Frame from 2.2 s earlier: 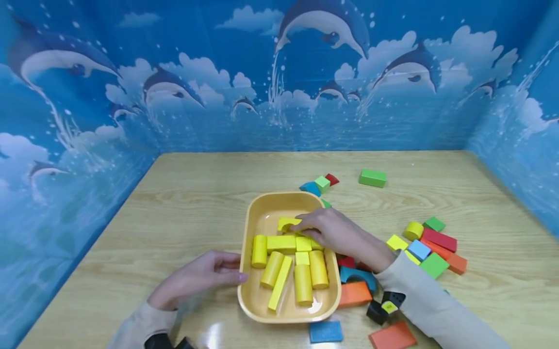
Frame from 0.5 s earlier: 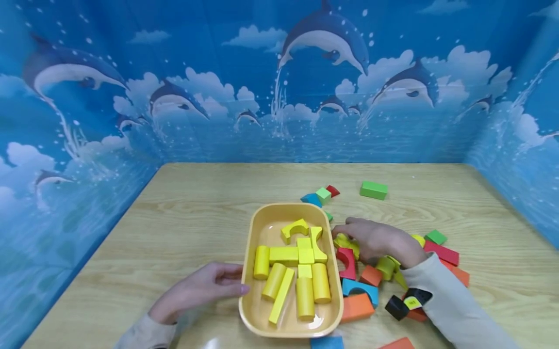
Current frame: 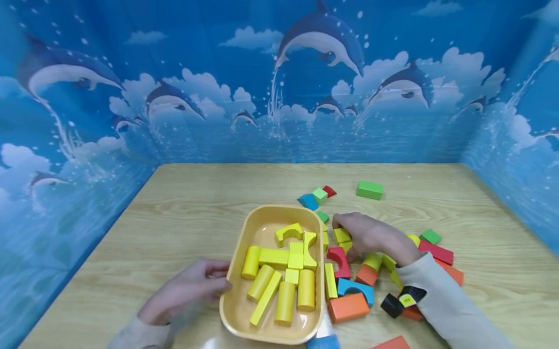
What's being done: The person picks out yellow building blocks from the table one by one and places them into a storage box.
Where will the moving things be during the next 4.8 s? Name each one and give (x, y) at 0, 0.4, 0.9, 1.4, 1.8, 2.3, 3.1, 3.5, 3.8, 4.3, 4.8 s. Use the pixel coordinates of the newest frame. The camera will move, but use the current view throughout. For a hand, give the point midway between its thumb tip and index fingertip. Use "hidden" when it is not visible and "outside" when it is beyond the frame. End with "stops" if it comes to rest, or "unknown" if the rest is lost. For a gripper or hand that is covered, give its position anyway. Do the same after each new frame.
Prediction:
yellow half-cylinder block: (342, 235) (341, 232) (309, 218) (304, 238) stops
yellow half-cylinder block: (324, 228) (324, 228) (324, 228) (324, 228) (324, 228) (324, 228) (324, 228) (323, 223) (326, 224) (292, 218) (284, 228)
right hand: (339, 245) (336, 242) (308, 219) (307, 241) (309, 233) (314, 244) (330, 223) (323, 230) (325, 224) (289, 215) (278, 226)

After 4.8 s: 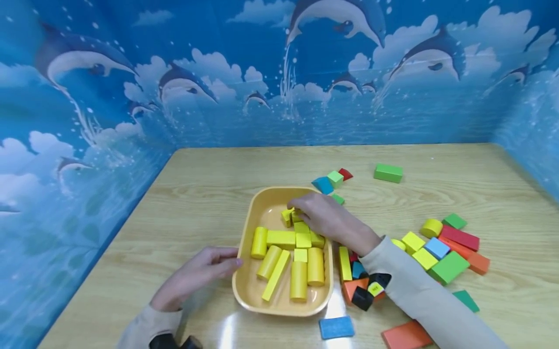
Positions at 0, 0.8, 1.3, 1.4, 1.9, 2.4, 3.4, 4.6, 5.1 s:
small yellow block: (338, 224) (338, 224) (337, 221) (338, 222) (319, 189) (311, 203) stops
short yellow cylinder: (392, 249) (392, 249) (392, 249) (392, 249) (392, 249) (392, 249) (392, 249) (382, 225) (298, 219)
right hand: (290, 212) (337, 223) (338, 222) (341, 221) (316, 192) (309, 205) (343, 202) (377, 233) (293, 219)

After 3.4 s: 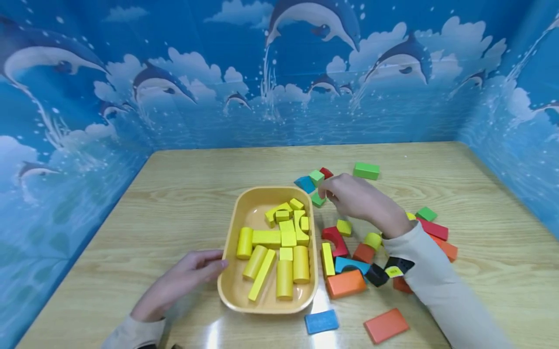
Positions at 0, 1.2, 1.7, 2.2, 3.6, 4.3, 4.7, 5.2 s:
short yellow cylinder: (373, 241) (361, 221) (282, 218) (272, 222) stops
short yellow cylinder: (411, 217) (411, 217) (411, 217) (411, 217) (411, 217) (393, 217) (385, 217) (315, 204)
right hand: (324, 200) (357, 229) (277, 218) (271, 224) (281, 215) (392, 215) (384, 216) (307, 209)

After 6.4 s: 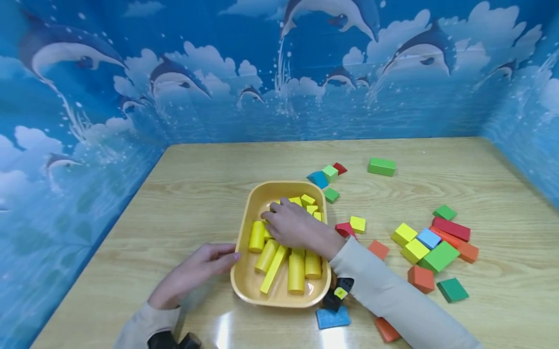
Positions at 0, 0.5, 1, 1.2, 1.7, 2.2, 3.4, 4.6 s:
yellow cube: (404, 235) (404, 235) (404, 235) (404, 235) (396, 234) (310, 199) (265, 210) (266, 224)
right hand: (262, 223) (282, 211) (382, 231) (389, 234) (389, 235) (302, 203) (263, 206) (268, 205)

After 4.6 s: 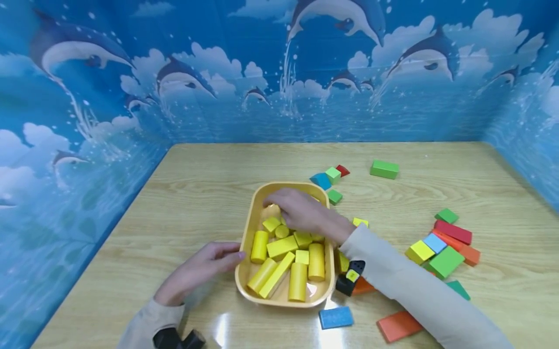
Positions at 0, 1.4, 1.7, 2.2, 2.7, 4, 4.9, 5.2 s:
yellow cube: (419, 252) (428, 256) (410, 241) (309, 205) (267, 209) stops
yellow wedge block: (361, 224) (361, 224) (361, 224) (361, 224) (361, 224) (360, 228) (319, 196) (281, 208)
right hand: (273, 205) (419, 263) (400, 245) (299, 208) (258, 207) (358, 232) (313, 199) (273, 214)

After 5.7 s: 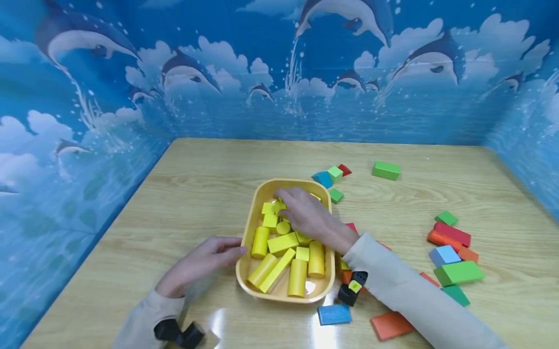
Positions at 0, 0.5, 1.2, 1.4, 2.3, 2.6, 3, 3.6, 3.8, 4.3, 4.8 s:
long flat yellow block: (344, 264) (344, 264) (344, 264) (344, 264) (349, 247) (307, 260) (287, 281) (278, 281) (278, 280) stops
right hand: (275, 206) (275, 211) (338, 227) (343, 232) (349, 241) (311, 260) (287, 281) (283, 274) stops

